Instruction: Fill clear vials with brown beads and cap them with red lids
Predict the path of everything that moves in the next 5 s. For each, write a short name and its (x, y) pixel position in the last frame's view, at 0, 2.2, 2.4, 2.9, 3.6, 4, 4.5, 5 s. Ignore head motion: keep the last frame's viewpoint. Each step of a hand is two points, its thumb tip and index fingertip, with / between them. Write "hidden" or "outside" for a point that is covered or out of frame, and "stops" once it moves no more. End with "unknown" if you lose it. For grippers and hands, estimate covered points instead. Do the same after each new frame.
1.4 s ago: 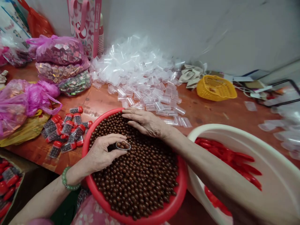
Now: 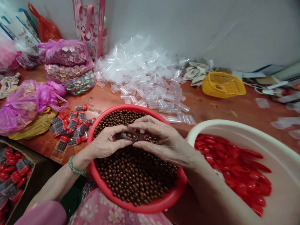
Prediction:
clear plastic vial: (127, 135) (131, 140) (131, 141) (127, 143) (125, 139) (124, 134) (123, 137) (119, 136)
red flip lid: hidden (265, 171) (183, 141) (144, 139) (146, 137) (140, 129) (135, 137) (136, 137)
left hand: (134, 145)/(140, 139) (142, 150)/(143, 140) (141, 152)/(144, 143) (138, 153)/(143, 148) (133, 149)/(135, 144) (139, 141)/(134, 137) (133, 141)/(130, 139) (136, 144)/(128, 136)
right hand: (135, 144)/(127, 130) (257, 153)/(232, 154) (156, 146)/(151, 141) (132, 149)/(134, 145) (134, 144)/(138, 142) (140, 111)/(130, 126) (134, 124)/(136, 122) (137, 134)/(136, 129)

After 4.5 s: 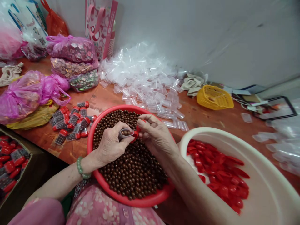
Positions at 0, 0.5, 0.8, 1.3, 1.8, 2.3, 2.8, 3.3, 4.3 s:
clear plastic vial: (125, 133) (120, 132) (117, 128) (117, 127) (123, 132) (124, 134) (126, 136) stops
red flip lid: (136, 133) (137, 133) (132, 130) (127, 129) (126, 122) (128, 126) (131, 129) stops
left hand: (134, 137)/(131, 135) (137, 140)/(129, 132) (131, 134)/(125, 128) (130, 133)/(125, 127) (138, 139)/(135, 138) (137, 138)/(130, 143) (138, 141)/(130, 144) (138, 139)/(133, 147) (140, 141)/(132, 147)
right hand: (137, 121)/(138, 120) (139, 130)/(137, 126) (134, 131)/(132, 119) (130, 134)/(124, 129) (127, 123)/(126, 117) (130, 128)/(128, 122) (133, 132)/(130, 128) (121, 146)/(126, 124) (121, 150)/(126, 126)

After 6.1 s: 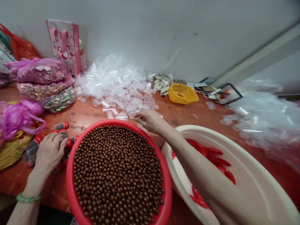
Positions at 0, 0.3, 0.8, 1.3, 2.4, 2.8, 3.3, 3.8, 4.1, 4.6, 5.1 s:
clear plastic vial: hidden hidden hidden (112, 135) (107, 184) (107, 172) (108, 162) (108, 154) (108, 157) (107, 158) (109, 168)
clear plastic vial: hidden hidden hidden (123, 131) (130, 147) (132, 152) (126, 154) (119, 156) (121, 156) (119, 158) hidden
left hand: (67, 139)/(66, 138) (77, 135)/(79, 132) unknown
right hand: (135, 119)/(134, 120) (121, 120)/(121, 117) (126, 110)/(130, 111) (119, 136)/(119, 133) unknown

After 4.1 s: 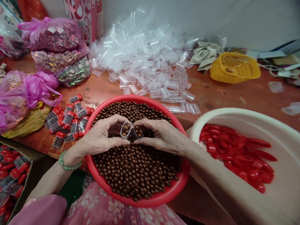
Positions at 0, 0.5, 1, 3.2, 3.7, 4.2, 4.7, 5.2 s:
clear plastic vial: (125, 130) (125, 129) (127, 139) (126, 140) (128, 140) (131, 141) (132, 148) (128, 150)
red flip lid: hidden hidden hidden hidden hidden hidden (225, 136) (148, 137)
left hand: (130, 142)/(131, 128) (132, 142)/(136, 129) (134, 148)/(143, 140) (136, 152)/(138, 140) (142, 149)/(141, 140) (145, 149)/(143, 141) (156, 160)/(147, 153) (154, 160)/(141, 152)
right hand: (134, 140)/(132, 130) (135, 141)/(130, 129) (130, 146)/(123, 145) unknown

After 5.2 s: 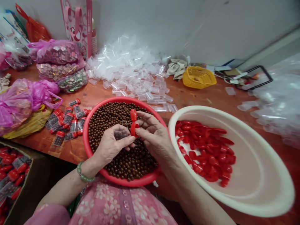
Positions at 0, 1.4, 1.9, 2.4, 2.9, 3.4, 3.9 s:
clear plastic vial: (120, 134) (115, 131) (111, 129) (110, 129) (111, 129) (114, 134) (115, 133)
red flip lid: (134, 122) (136, 125) (126, 127) (123, 130) (136, 123) (112, 127) (114, 127)
left hand: (139, 137)/(130, 135) (132, 131)/(126, 130) (128, 130)/(124, 129) (129, 133)/(124, 132) (128, 133)/(125, 133) (132, 140)/(123, 143) (130, 140)/(127, 141)
right hand: (134, 129)/(136, 114) (137, 126)/(135, 118) (126, 132)/(120, 126) (126, 134)/(122, 128) (134, 129)/(131, 116) (117, 130)/(108, 125) (109, 154)/(110, 124)

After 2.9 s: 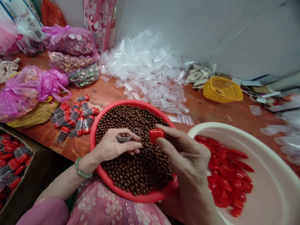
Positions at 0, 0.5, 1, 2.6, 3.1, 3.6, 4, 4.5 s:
clear plastic vial: (124, 137) (126, 142) (127, 141) (140, 139) (134, 137) (132, 132) (134, 135) (136, 139)
red flip lid: (157, 135) (128, 136) (129, 135) (141, 129) (138, 125) (136, 122) (137, 124) (139, 128)
left hand: (146, 146)/(139, 144) (148, 153)/(135, 153) (147, 154)/(140, 153) unknown
right hand: (151, 140)/(152, 127) (133, 140)/(124, 133) (120, 165)/(124, 131) (135, 144)/(137, 120) (138, 129)/(133, 121) (136, 124)/(136, 120) (137, 129)/(136, 126) (140, 130)/(138, 128)

